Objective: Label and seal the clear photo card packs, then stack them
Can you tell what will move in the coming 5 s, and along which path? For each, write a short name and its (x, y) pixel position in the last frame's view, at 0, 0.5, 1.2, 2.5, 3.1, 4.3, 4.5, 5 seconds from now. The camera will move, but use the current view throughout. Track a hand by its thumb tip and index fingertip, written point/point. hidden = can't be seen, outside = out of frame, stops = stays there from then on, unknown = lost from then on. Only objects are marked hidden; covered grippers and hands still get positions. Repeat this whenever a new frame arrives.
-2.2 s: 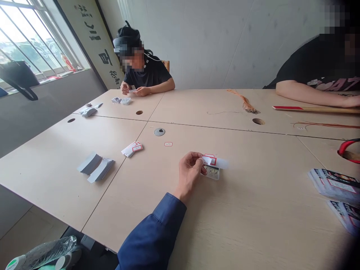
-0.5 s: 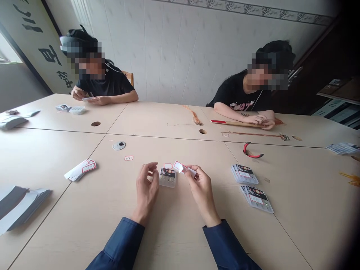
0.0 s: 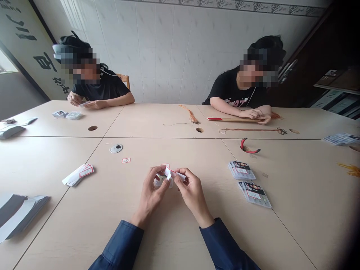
white label backing strip: (175, 174) (175, 175) (177, 177) (180, 177) (184, 177) (181, 180) stops
red-bordered label sticker: (169, 173) (168, 174) (169, 175) (171, 175) (176, 176) (174, 178) stops
left hand: (168, 177)/(169, 168) (170, 175)/(172, 172) (170, 176)/(169, 176) (172, 178)/(171, 181) (167, 187)/(166, 170) (175, 186)/(165, 165) (174, 187)/(164, 165) (161, 170)/(166, 167)
right hand: (173, 174)/(172, 174) (173, 174)/(171, 176) (172, 176)/(171, 176) (172, 174)/(171, 178) (174, 174)/(175, 178) (172, 176)/(172, 181) stops

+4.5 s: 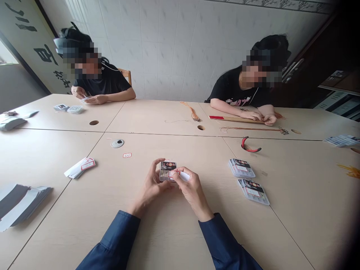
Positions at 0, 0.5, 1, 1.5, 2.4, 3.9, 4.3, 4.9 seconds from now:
white label backing strip: (181, 175) (180, 177) (178, 178) (177, 178) (177, 178) (175, 178) (174, 178) (172, 176)
left hand: (175, 182)/(165, 161) (162, 165)/(167, 162) (161, 164)/(169, 163) stops
right hand: (171, 172)/(172, 176) (170, 174)/(171, 176) (168, 175)/(168, 177) (168, 175)/(167, 177) (167, 175)/(168, 178) (167, 175)/(167, 176) (166, 174)/(167, 178) (179, 165)/(172, 179)

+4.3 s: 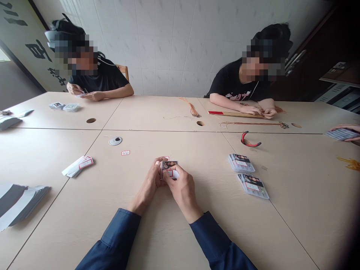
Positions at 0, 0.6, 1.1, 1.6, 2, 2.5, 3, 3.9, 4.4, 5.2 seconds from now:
clear photo card pack: (169, 170) (169, 168) (168, 168) (167, 167) (167, 166) (165, 165) (163, 164) (167, 167) stops
white label backing strip: (173, 174) (171, 172) (167, 173) (164, 173) (160, 172) (169, 168) (179, 162) (179, 158) stops
red-bordered label sticker: (168, 173) (166, 171) (164, 171) (164, 171) (163, 170) (162, 169) (161, 167) (164, 170) stops
left hand: (159, 161)/(168, 160) (158, 159)/(165, 159) (166, 169)/(165, 159) (162, 168)/(163, 158) (161, 166)/(162, 158) (160, 168)/(159, 157) (159, 168)/(157, 156) (158, 160)/(162, 159) stops
right hand: (165, 171)/(166, 174) (178, 161)/(171, 176) (168, 168)/(167, 174) (166, 169)/(168, 173) (166, 172)/(168, 176) (179, 165)/(181, 173) (186, 161)/(186, 170) (170, 168)/(171, 173) stops

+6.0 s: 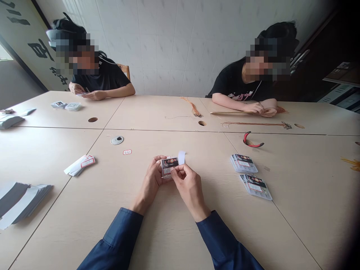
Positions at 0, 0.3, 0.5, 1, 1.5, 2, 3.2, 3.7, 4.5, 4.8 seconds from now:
left hand: (161, 160)/(165, 159) (162, 161)/(165, 159) (163, 162)/(166, 159) (164, 161)/(166, 159) (164, 162)/(166, 160) (172, 168)/(166, 160) (165, 165)/(166, 160) stops

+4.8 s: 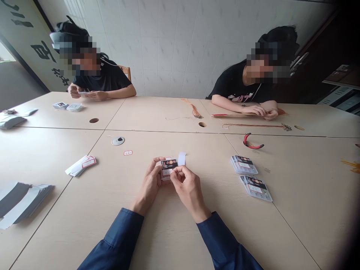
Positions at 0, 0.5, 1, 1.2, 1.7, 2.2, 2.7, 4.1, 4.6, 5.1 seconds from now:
left hand: (165, 164)/(165, 161) (165, 163)/(166, 161) (166, 164)/(166, 161) (166, 164)/(166, 161) (170, 166)/(166, 162) (171, 169)/(166, 161) (171, 170)/(165, 161) (167, 169)/(165, 161) stops

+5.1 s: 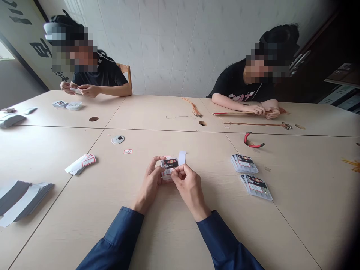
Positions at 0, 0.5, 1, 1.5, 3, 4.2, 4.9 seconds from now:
clear photo card pack: (169, 169) (169, 169) (169, 168) (170, 168) (169, 166) (164, 172) (162, 173)
red-bordered label sticker: (167, 172) (167, 172) (167, 172) (167, 172) (166, 170) (161, 176) (160, 177)
left hand: (167, 167)/(165, 160) (167, 167)/(164, 160) (166, 166)/(165, 160) (166, 165)/(166, 160) (164, 163)/(163, 158) (157, 157)/(169, 158) (157, 159)/(167, 161)
right hand: (172, 170)/(175, 175) (172, 170)/(174, 175) (173, 170)/(174, 175) (173, 170)/(175, 174) (172, 169)/(173, 172) (168, 176)/(169, 181) (166, 175)/(168, 181)

